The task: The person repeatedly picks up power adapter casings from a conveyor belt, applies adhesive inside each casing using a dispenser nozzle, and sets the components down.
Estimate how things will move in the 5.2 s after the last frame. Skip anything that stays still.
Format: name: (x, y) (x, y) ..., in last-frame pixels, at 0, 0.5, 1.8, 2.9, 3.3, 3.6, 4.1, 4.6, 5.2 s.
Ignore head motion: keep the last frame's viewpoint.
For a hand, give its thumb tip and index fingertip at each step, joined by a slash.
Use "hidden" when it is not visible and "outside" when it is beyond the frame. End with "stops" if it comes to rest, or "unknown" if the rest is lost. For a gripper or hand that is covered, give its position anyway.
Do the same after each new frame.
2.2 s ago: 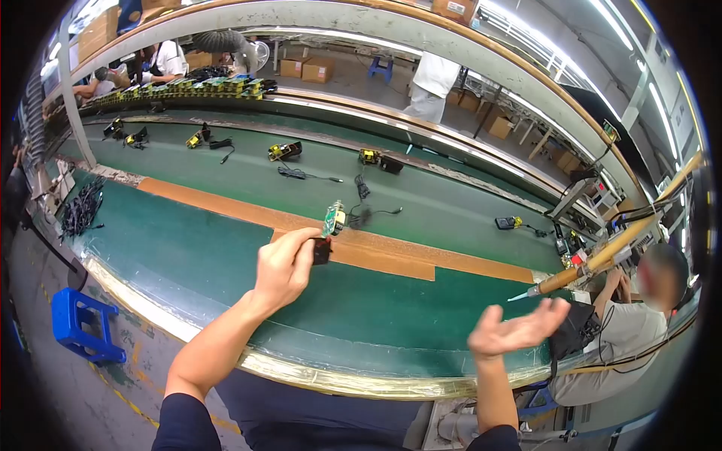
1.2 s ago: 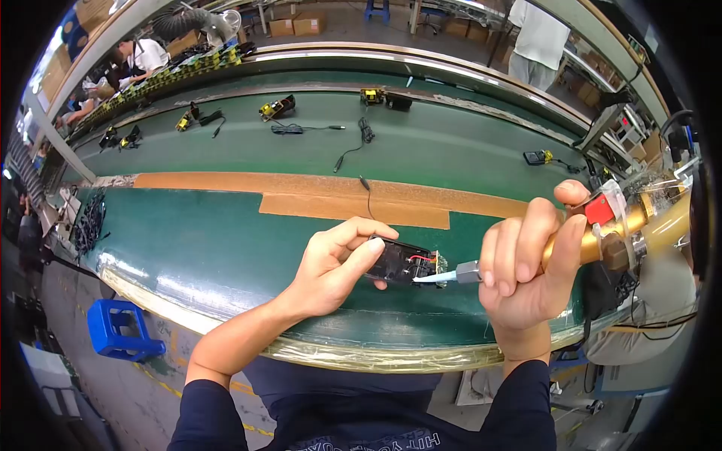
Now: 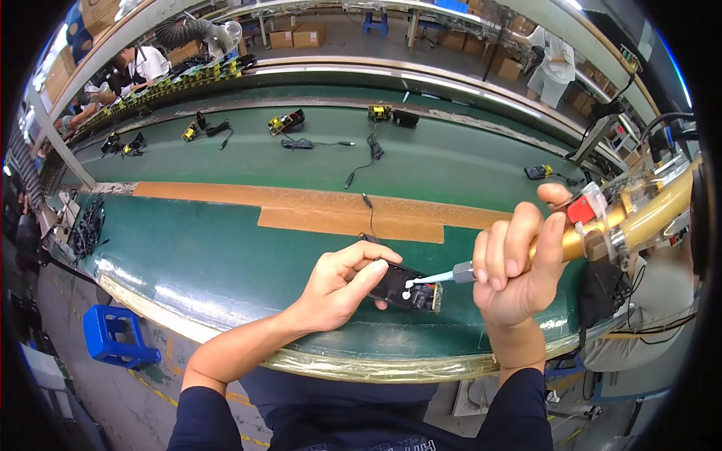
gold adhesive dispenser with blue nozzle: (567, 245) (575, 233) (568, 233) (547, 269) (538, 266) (532, 263) (507, 274) (491, 262) (475, 250)
black adapter casing with circuit board: (405, 289) (456, 187) (497, 180) stops
black adapter casing with circuit board: (396, 116) (396, 116) (397, 172) (370, 298) (358, 299) (344, 294) (319, 287) (290, 283) (364, 172)
left hand: (383, 264)/(398, 258) (434, 170)/(436, 170) (380, 167)/(386, 163) (360, 277)/(377, 272) (356, 283)/(375, 276) (350, 283)/(370, 275) (338, 283)/(359, 273) (328, 287)/(350, 276) (358, 178)/(371, 169)
right hand: (566, 220)/(550, 181) (574, 213)/(558, 184) (562, 212)/(549, 190) (555, 241)/(534, 211) unknown

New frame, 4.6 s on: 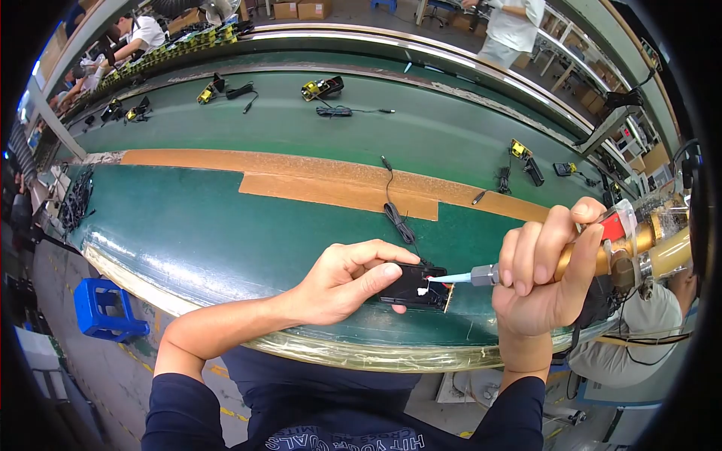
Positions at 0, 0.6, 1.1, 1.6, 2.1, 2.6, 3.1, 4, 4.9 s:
gold adhesive dispenser with blue nozzle: (587, 258) (585, 248) (586, 229) (583, 224) (584, 226) (593, 236) (597, 237) (646, 281) (628, 222)
black adapter casing with circuit board: (416, 286) (456, 155) (449, 81) stops
black adapter casing with circuit board: (324, 89) (324, 89) (324, 89) (313, 87) (297, 136) (297, 135) (286, 97) (319, 293) (319, 289)
left hand: (396, 275)/(419, 262) (420, 154)/(427, 144) (309, 100)/(300, 87) (315, 113)/(310, 91) (296, 117)/(288, 109) (271, 124)/(282, 107) (272, 86)/(281, 69) (268, 276)/(303, 258) (265, 265)/(300, 247)
right hand: (602, 233)/(583, 200) (595, 215)/(577, 177) (587, 193)/(568, 158) (578, 187)/(554, 150) (581, 186)/(555, 143) (584, 183)/(561, 135) (581, 175)/(556, 124) (647, 193)/(563, 76) (611, 129)/(534, 57)

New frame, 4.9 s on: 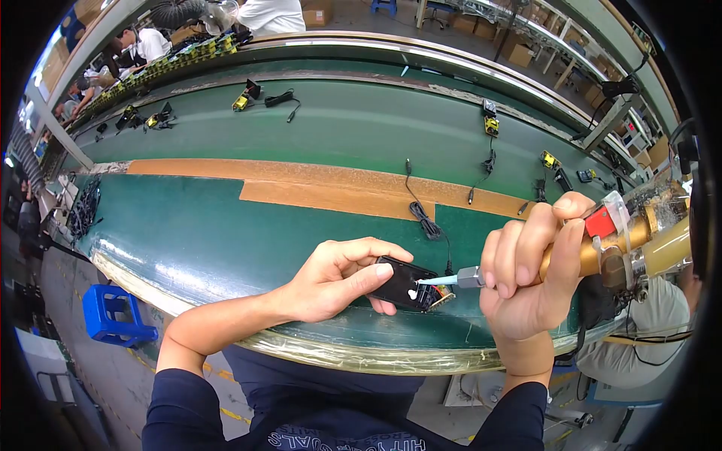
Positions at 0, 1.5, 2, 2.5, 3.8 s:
gold adhesive dispenser with blue nozzle: (581, 257) (557, 239) (558, 232) (563, 247) (550, 271)
black adapter casing with circuit board: (410, 285) (442, 116) stops
black adapter casing with circuit board: (247, 95) (276, 115) (283, 131) (277, 119) (388, 278)
left hand: (384, 273)/(408, 258) (269, 111)/(274, 99) (274, 121)/(290, 113) (263, 108)/(269, 98) (380, 254)/(393, 250)
right hand: (582, 227)/(563, 195) (562, 212)/(543, 176) (560, 209)/(542, 175) (559, 219)/(547, 184) (552, 240)/(530, 201)

